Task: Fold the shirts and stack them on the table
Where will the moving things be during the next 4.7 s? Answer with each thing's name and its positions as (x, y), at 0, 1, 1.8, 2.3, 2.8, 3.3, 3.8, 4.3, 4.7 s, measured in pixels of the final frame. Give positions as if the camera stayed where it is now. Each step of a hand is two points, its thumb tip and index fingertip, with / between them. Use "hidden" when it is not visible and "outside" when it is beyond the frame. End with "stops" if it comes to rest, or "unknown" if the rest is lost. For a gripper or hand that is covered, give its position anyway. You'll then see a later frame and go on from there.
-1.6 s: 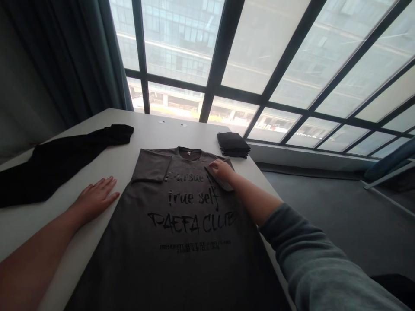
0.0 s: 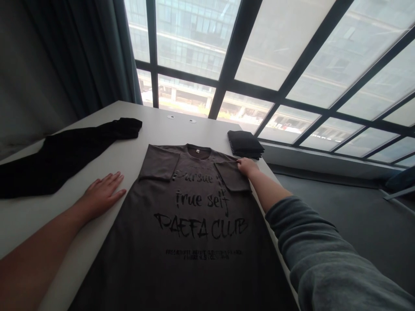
left hand: (122, 188)/(122, 176) (122, 188)/(123, 176) (122, 188)/(122, 176) (122, 188)/(122, 176) (122, 187)/(123, 176) (122, 188)/(122, 176) (122, 188)/(122, 176) (122, 192)/(123, 180) (117, 234)/(120, 210)
right hand: (238, 163)/(236, 162) (216, 166)/(217, 159) (213, 165)/(215, 158) (219, 167)/(221, 161) (216, 176)/(214, 168) (233, 167)/(238, 162) (232, 181)/(235, 174) (238, 265)/(235, 236) (244, 287)/(237, 253)

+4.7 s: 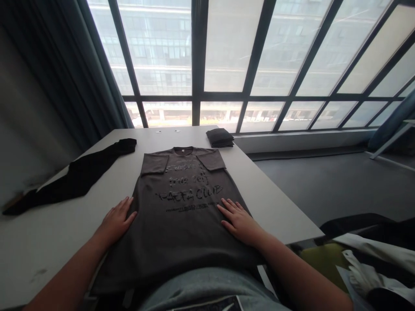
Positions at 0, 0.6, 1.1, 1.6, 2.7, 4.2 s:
left hand: (133, 212)/(133, 199) (138, 240)/(141, 221) (128, 262)/(136, 239) (168, 181)/(165, 174) (124, 250)/(127, 229) (85, 263)/(89, 255)
right hand: (222, 221)/(217, 206) (214, 255)/(203, 232) (230, 259)/(217, 230) (210, 187)/(211, 177) (211, 188)/(211, 178) (264, 234)/(263, 237)

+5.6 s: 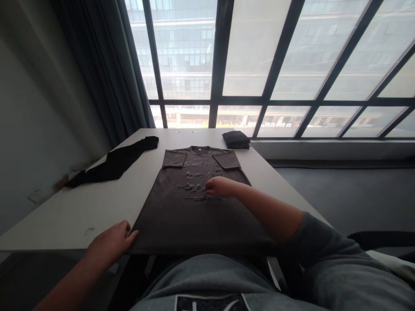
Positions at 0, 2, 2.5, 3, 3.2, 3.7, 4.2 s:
dark gray printed T-shirt: (203, 190) (199, 189) (199, 191) (209, 190) stops
left hand: (136, 229)/(129, 235) (133, 240)/(131, 242) (132, 234)/(135, 234) (180, 232)/(183, 227) (185, 221)/(187, 213) (168, 250)/(178, 226) (158, 251)/(160, 258)
right hand: (208, 193)/(207, 194) (161, 166)/(163, 165) (167, 160)/(168, 159) unknown

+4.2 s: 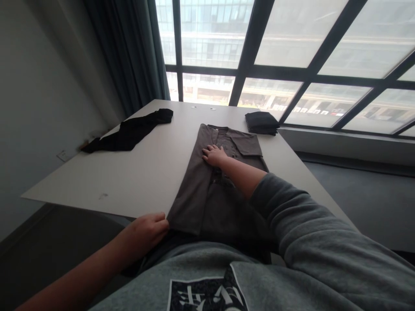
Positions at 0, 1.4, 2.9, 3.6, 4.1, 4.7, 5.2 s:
dark gray printed T-shirt: (224, 177) (224, 176) (218, 173) (216, 160) stops
left hand: (164, 227)/(167, 234) (184, 165)/(187, 162) (198, 136)/(197, 134) (204, 140)/(201, 135) (198, 187)/(202, 172) (200, 187)/(205, 180) (207, 179)/(209, 168)
right hand: (202, 156)/(202, 150) (214, 160)/(213, 152) (249, 147)/(247, 143) (241, 139)/(242, 135) (243, 145)/(244, 140) (246, 164)/(246, 157) (264, 188)/(258, 179)

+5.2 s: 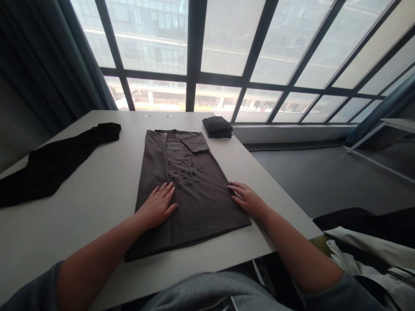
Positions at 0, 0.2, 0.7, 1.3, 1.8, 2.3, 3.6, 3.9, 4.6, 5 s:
dark gray printed T-shirt: (182, 177) (182, 177) (181, 176) (183, 176) (183, 175) (183, 176) (184, 173) (178, 170) (172, 177) (171, 176)
left hand: (176, 204)/(175, 189) (175, 204)/(175, 189) (175, 203)/(176, 190) (166, 193)/(167, 181) (150, 183)/(148, 177) (156, 182)/(157, 176) (230, 213)/(232, 212) (218, 212)/(219, 212) (191, 234)/(188, 233) (186, 237)/(184, 237)
right hand: (233, 196)/(226, 187) (235, 195)/(228, 192) (234, 197)/(230, 198) (234, 196)/(232, 200) (234, 196)/(233, 200) (233, 198)/(229, 200) unknown

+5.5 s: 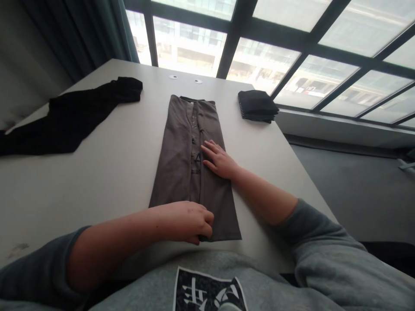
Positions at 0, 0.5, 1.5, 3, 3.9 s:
dark gray printed T-shirt: (194, 155) (201, 161) (201, 161) (202, 164) (202, 161)
left hand: (199, 240)/(206, 240) (179, 212)/(186, 191) (176, 228)/(190, 207) (156, 215)/(162, 212) (148, 220)/(159, 215)
right hand: (203, 159)/(200, 143) (210, 229)/(198, 202) (211, 240)/(194, 214) (237, 217)/(227, 214) (239, 224)/(225, 221)

